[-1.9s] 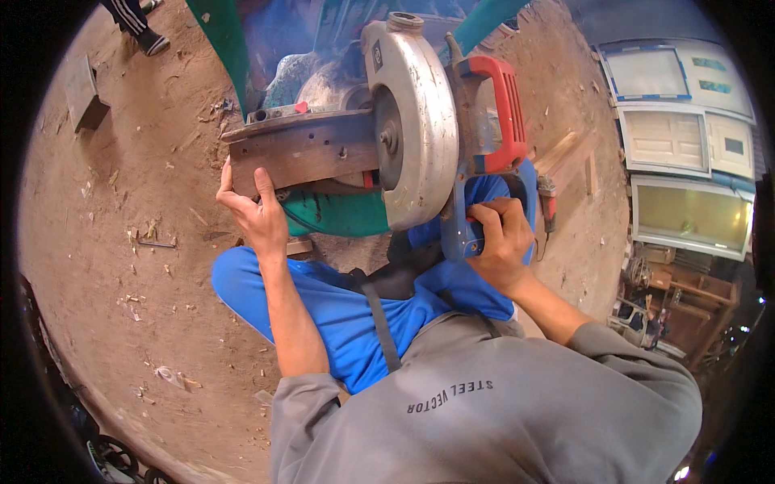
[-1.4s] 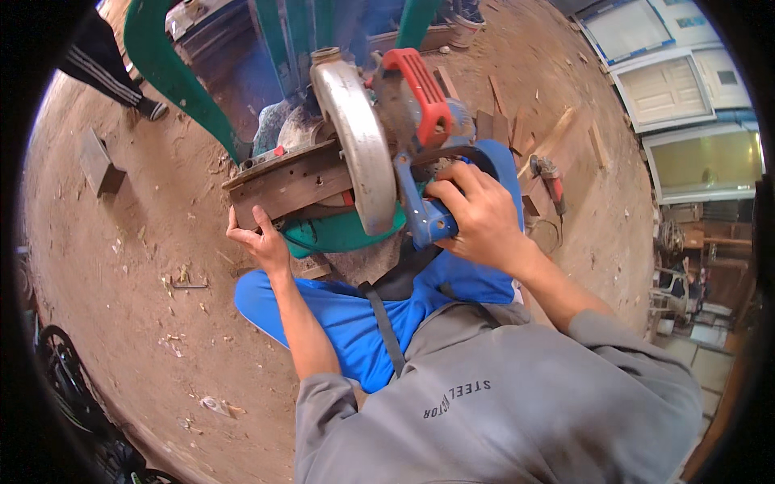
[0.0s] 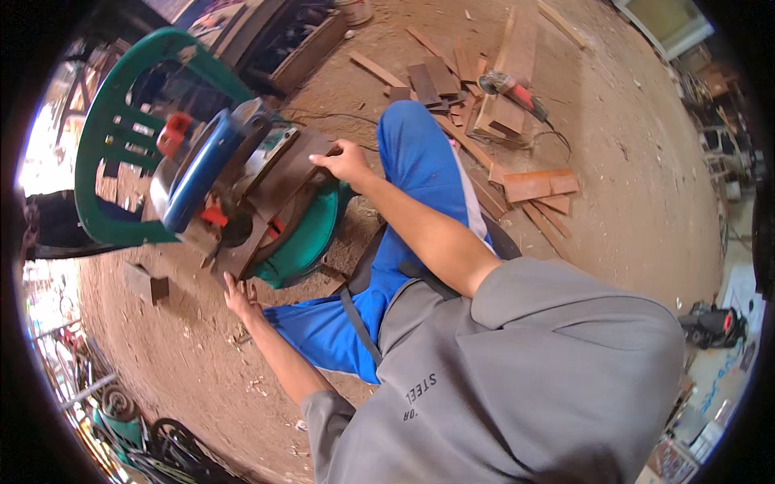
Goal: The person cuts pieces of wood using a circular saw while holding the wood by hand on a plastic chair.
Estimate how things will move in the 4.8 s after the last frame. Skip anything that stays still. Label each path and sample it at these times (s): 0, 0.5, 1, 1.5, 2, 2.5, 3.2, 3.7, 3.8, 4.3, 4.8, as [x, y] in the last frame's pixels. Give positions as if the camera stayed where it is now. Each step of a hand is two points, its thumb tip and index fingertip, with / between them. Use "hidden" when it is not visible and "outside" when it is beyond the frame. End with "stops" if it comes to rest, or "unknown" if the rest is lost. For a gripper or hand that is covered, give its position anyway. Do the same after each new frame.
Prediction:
miter saw with silver guard and blue handle: [196, 175] [196, 175] [196, 175] [196, 175] [196, 175] [196, 175] [196, 175] [196, 175] [209, 180] [214, 181] [217, 182]
dark brown wood piece with holes: [239, 248] [253, 292] [301, 272] [373, 207] [444, 113] hidden hidden hidden hidden hidden hidden
plain dark brown wood piece: [291, 172] [324, 206] [326, 242] [377, 194] [462, 116] [426, 92] [426, 92] hidden hidden hidden hidden
left hand: [228, 273]/[231, 277] [246, 331]/[251, 318] [277, 300]/[289, 278] [298, 268]/[325, 241] [318, 266]/[344, 247] [388, 259]/[388, 243] [251, 289]/[253, 290] [230, 261]/[235, 260] [231, 255]/[233, 258] [234, 254]/[221, 264] [239, 250]/[223, 256]
right hand: [315, 157]/[329, 154] [357, 203]/[361, 201] [360, 241]/[368, 227] [409, 189]/[399, 188] [490, 134]/[483, 132] [445, 129]/[442, 131] [429, 116]/[430, 108] [276, 152]/[260, 100] [228, 171]/[198, 117] [236, 204]/[211, 162] [247, 181]/[217, 167]

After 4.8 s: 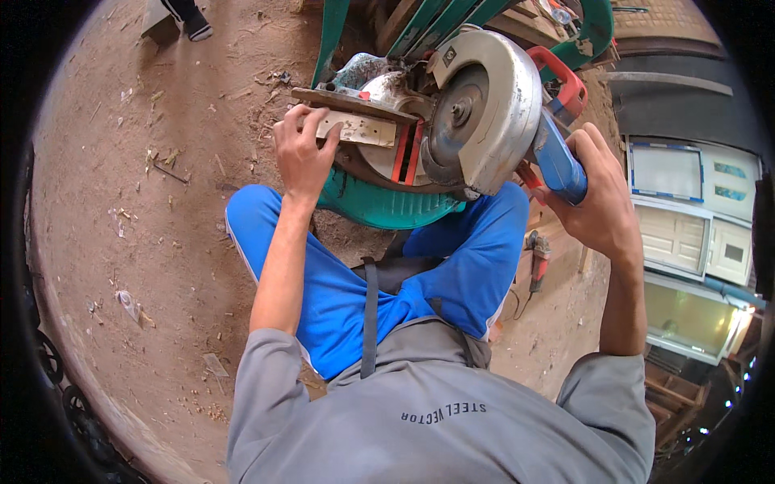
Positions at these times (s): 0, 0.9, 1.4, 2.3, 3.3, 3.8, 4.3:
miter saw with silver guard and blue handle: [503, 119] [498, 132] [490, 134] [482, 138] stops
short pale wood block: [355, 128] [375, 133] [377, 132] [377, 133] stops
left hand: [338, 126]/[320, 108] [366, 144]/[354, 115] [371, 143]/[360, 114] stops
right hand: [551, 188]/[568, 158] [541, 212]/[550, 187] [525, 221]/[533, 201] [509, 228]/[520, 210] [507, 225]/[519, 213] stops

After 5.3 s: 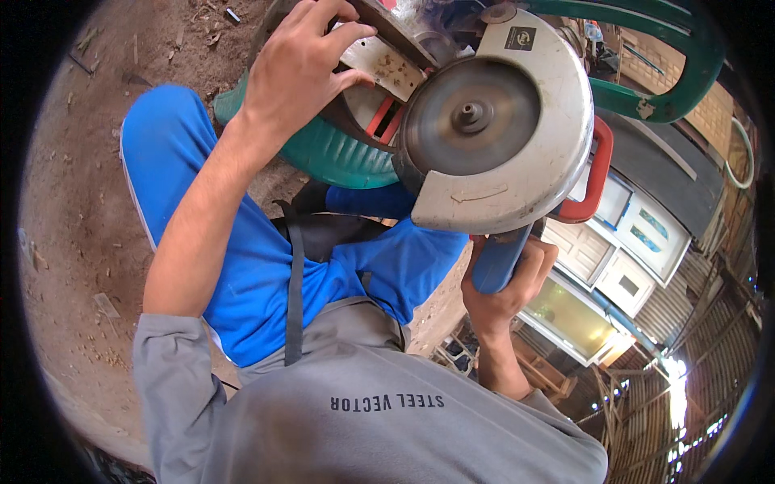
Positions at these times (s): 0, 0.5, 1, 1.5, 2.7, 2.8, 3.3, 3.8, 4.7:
right hand: [483, 237]/[512, 240] [487, 241]/[507, 246] [482, 245]/[503, 244] [482, 242]/[503, 245] [479, 241]/[500, 244] [479, 241]/[500, 244] [479, 240]/[497, 245] [471, 242]/[495, 240] [469, 241]/[492, 239]

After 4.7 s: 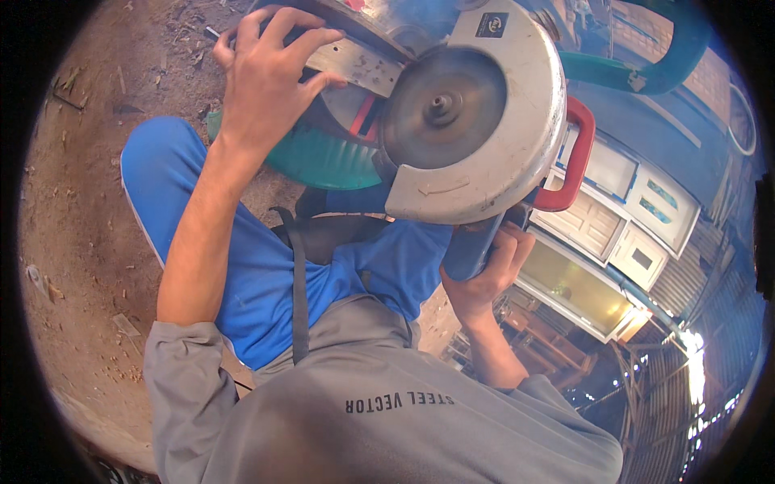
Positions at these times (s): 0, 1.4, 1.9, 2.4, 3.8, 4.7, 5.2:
miter saw with silver guard and blue handle: [487, 127] [488, 124] [488, 126] [487, 127] [479, 127] [466, 122] [474, 117]
right hand: [463, 231]/[485, 227] [460, 227]/[486, 228] [461, 226]/[484, 227] [458, 225]/[480, 228] [448, 225]/[470, 222] [431, 220]/[458, 214] [441, 220]/[461, 218]

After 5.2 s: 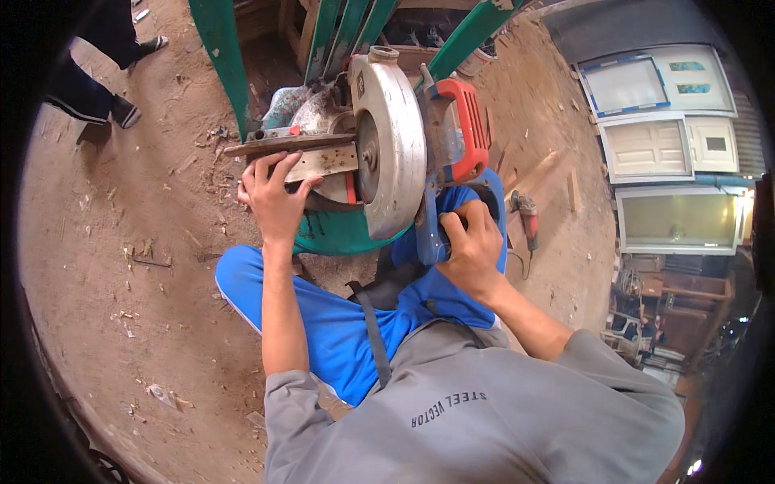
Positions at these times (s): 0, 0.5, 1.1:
miter saw with silver guard and blue handle: [409, 148] [415, 147] [439, 126]
right hand: [441, 234]/[448, 223] [455, 232]/[461, 198] [468, 182]/[496, 124]

